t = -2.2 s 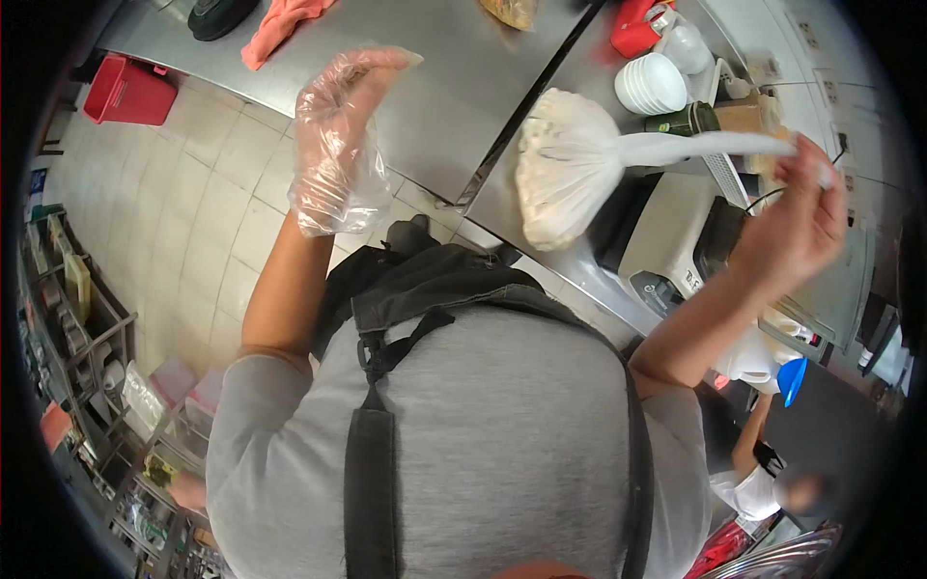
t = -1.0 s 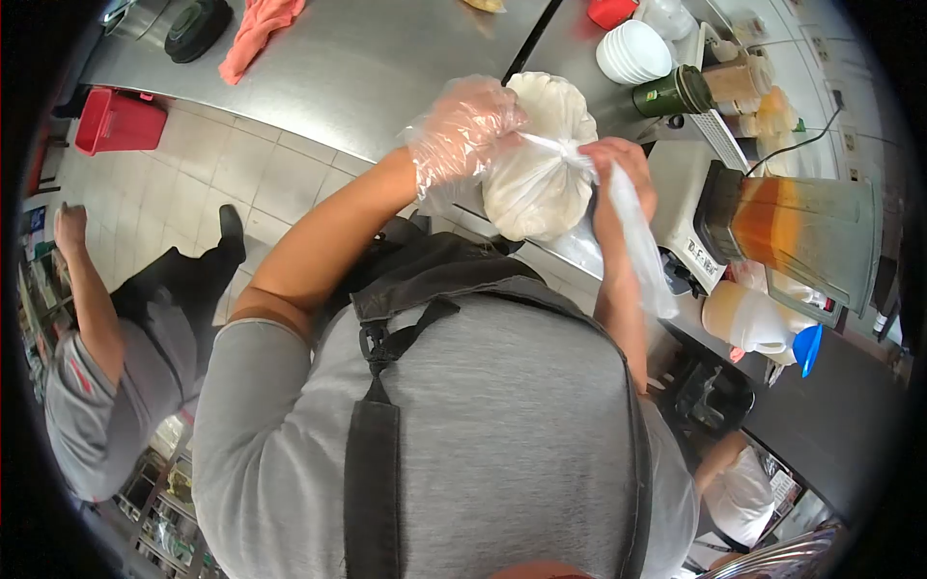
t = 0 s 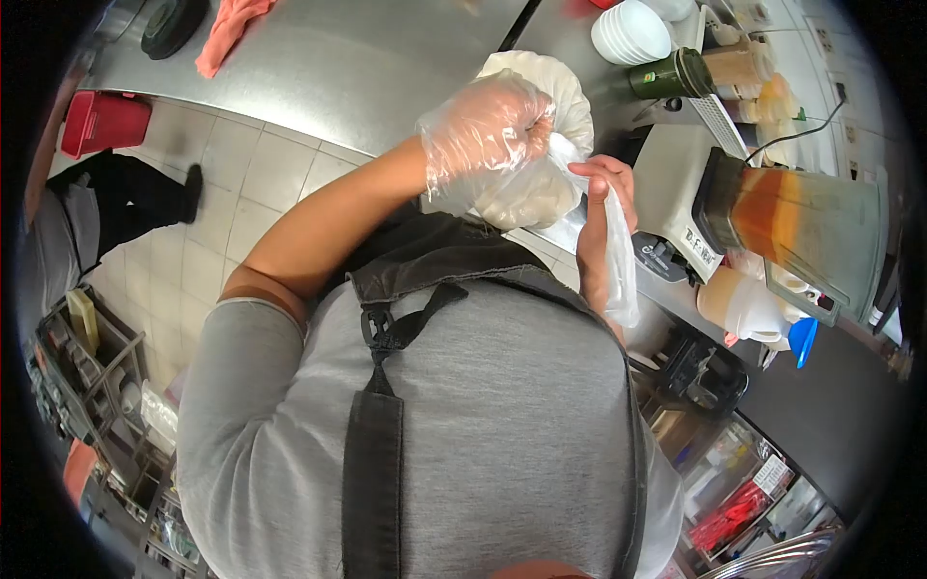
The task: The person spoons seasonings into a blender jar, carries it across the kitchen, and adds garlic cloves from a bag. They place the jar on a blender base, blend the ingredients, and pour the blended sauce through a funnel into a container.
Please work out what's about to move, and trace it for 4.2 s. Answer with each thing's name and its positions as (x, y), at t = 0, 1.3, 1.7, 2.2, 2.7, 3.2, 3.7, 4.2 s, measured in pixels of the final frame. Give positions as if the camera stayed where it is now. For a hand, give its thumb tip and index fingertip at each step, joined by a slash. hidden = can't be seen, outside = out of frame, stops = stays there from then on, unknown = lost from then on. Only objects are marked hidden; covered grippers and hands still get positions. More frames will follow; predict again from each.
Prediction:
white plastic bag of garlic: (542, 145) (528, 141) (550, 170) (553, 140) (568, 146) (574, 146) (560, 151) (548, 139)
left hand: (542, 127)/(536, 125) (488, 37)/(487, 29) (645, 84)/(657, 49) (498, 35)/(504, 26) (557, 184)/(552, 167) (565, 178)/(555, 168) (567, 167)/(561, 145) unknown
right hand: (593, 171)/(575, 166) (647, 146)/(651, 137) (765, 72)/(762, 56) (548, 198)/(548, 168) (573, 278)/(570, 261) (648, 302)/(667, 285) (702, 336)/(712, 331) (726, 336)/(734, 330)

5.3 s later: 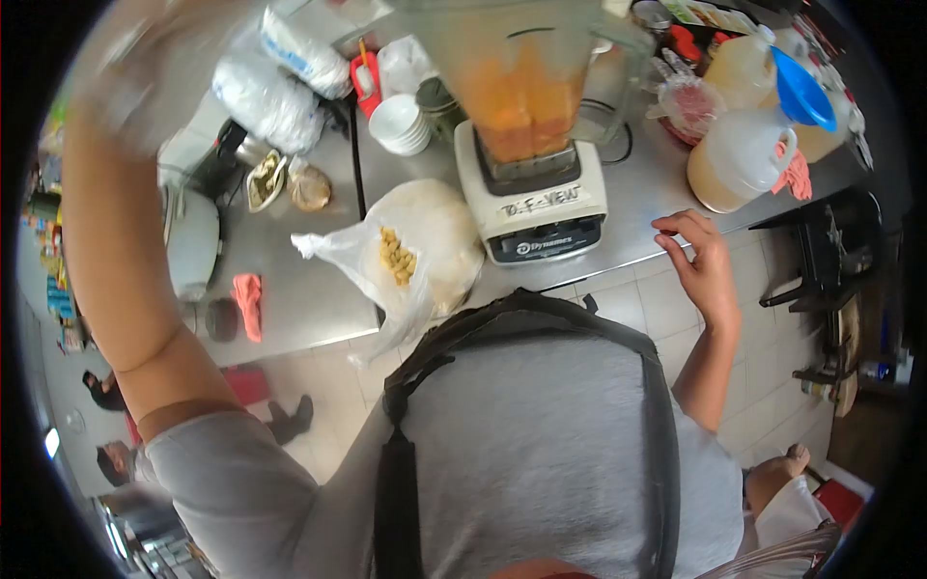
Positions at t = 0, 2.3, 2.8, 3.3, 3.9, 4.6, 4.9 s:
black blender lid: (220, 320) (220, 320) (220, 320) (220, 320) (196, 303) outside outside

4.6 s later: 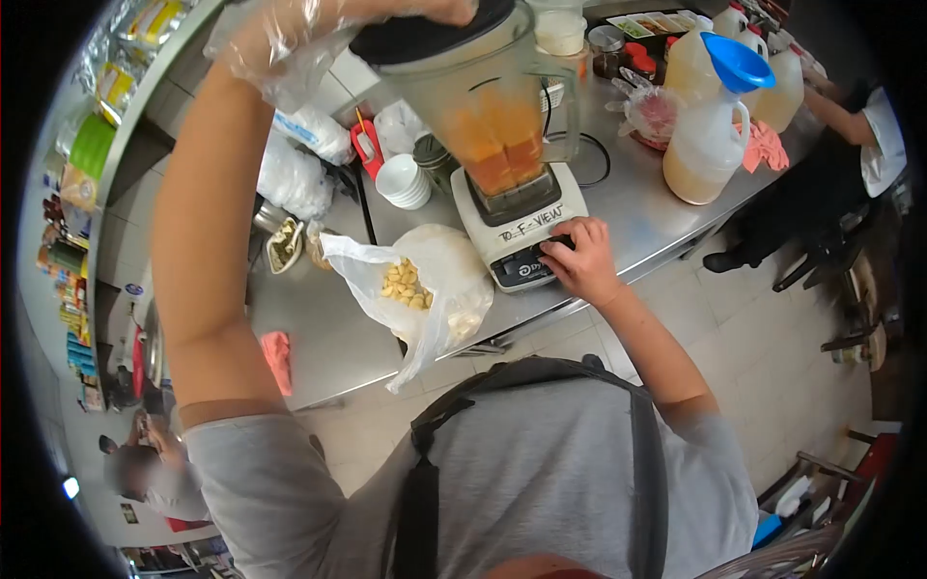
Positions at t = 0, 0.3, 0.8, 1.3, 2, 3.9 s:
black blender lid: (432, 23) (502, 11) (515, 23) (532, 35) (475, 51) hidden
left hand: (487, 8)/outside (516, 23)/outside (535, 23)/outside (547, 22)/outside (522, 24)/outside unknown
right hand: (549, 256)/(551, 246) (552, 258)/(554, 247) (529, 269)/(528, 264) (551, 261)/(545, 254) (552, 258)/(546, 251) unknown

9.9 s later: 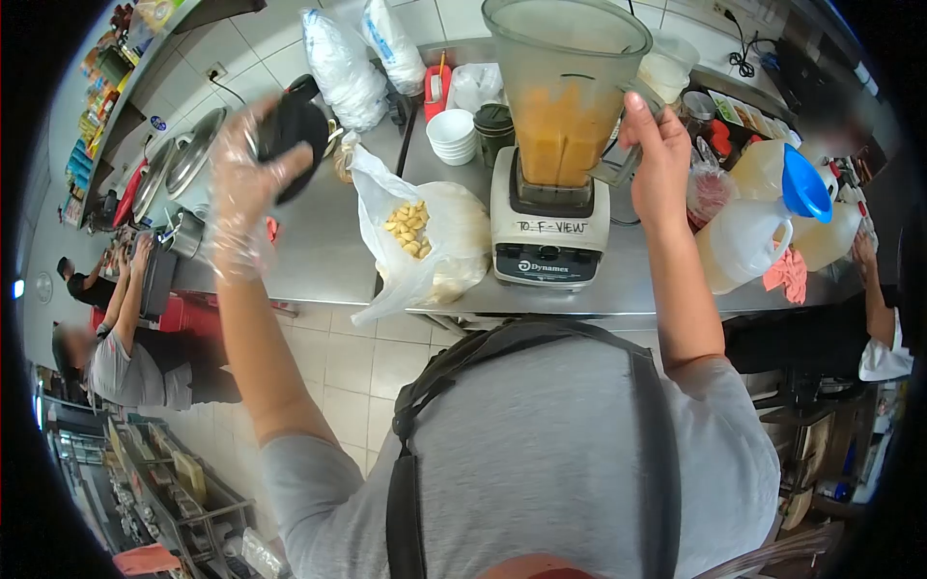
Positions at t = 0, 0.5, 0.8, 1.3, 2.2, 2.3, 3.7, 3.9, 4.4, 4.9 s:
black blender lid: (290, 142) (337, 250) (345, 253) stops
clear blender jar: (565, 101) (635, 94) (816, 227) (877, 290) (855, 296) (855, 282) (841, 229) (841, 224) (841, 216) (836, 213)
blue funnel: (805, 185) (805, 185) (805, 185) (805, 185) (781, 188) (772, 191) (794, 182) (792, 182) stops
left hand: (306, 150)/(277, 97) (351, 253)/(328, 218) (342, 231)/(307, 208) (500, 169)/(495, 157) (766, 250)/(761, 243) (744, 242)/(746, 232) (782, 224)/(788, 201) stops
right hand: (628, 95)/(624, 112) (718, 39)/(719, 84) unknown

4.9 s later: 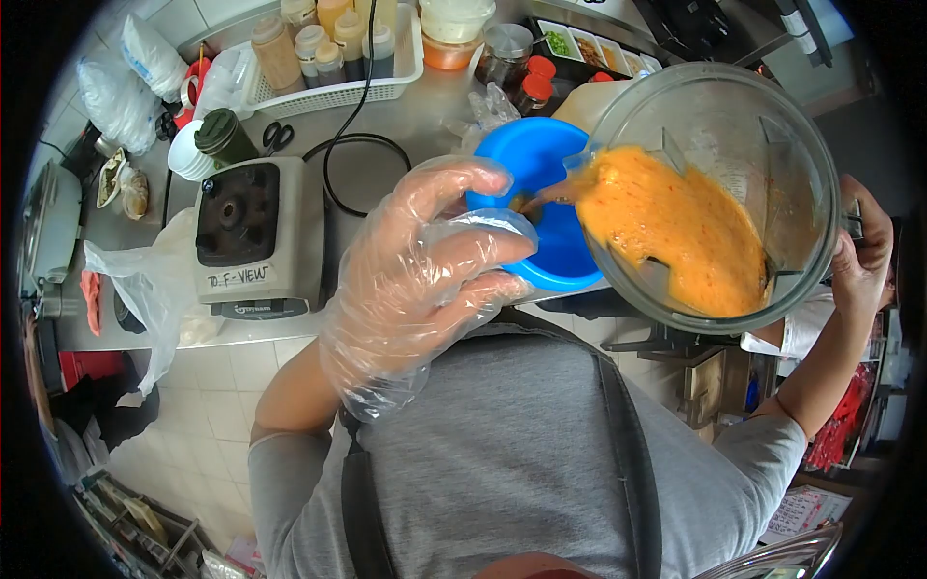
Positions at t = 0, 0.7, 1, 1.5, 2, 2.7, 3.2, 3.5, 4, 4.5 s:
clear blender jar: (704, 203) (711, 212) (714, 219) (706, 239) (728, 227) (730, 198) (778, 313) (749, 413) (182, 222) (150, 195)
left hand: (514, 291)/(521, 249) (512, 289)/(518, 251) (506, 287)/(516, 250) (504, 292)/(518, 241) (522, 292)/(501, 219) (426, 231)/(390, 178) (102, 322)/(89, 298) (76, 363)/(70, 348) (123, 296)/(103, 282) (137, 300)/(110, 279)
right hand: (817, 241)/(838, 177) (821, 258)/(829, 197) (828, 264)/(837, 205) (807, 294)/(828, 223) (819, 260)/(821, 217) (801, 255)/(799, 222) (867, 373)/(872, 335) unknown

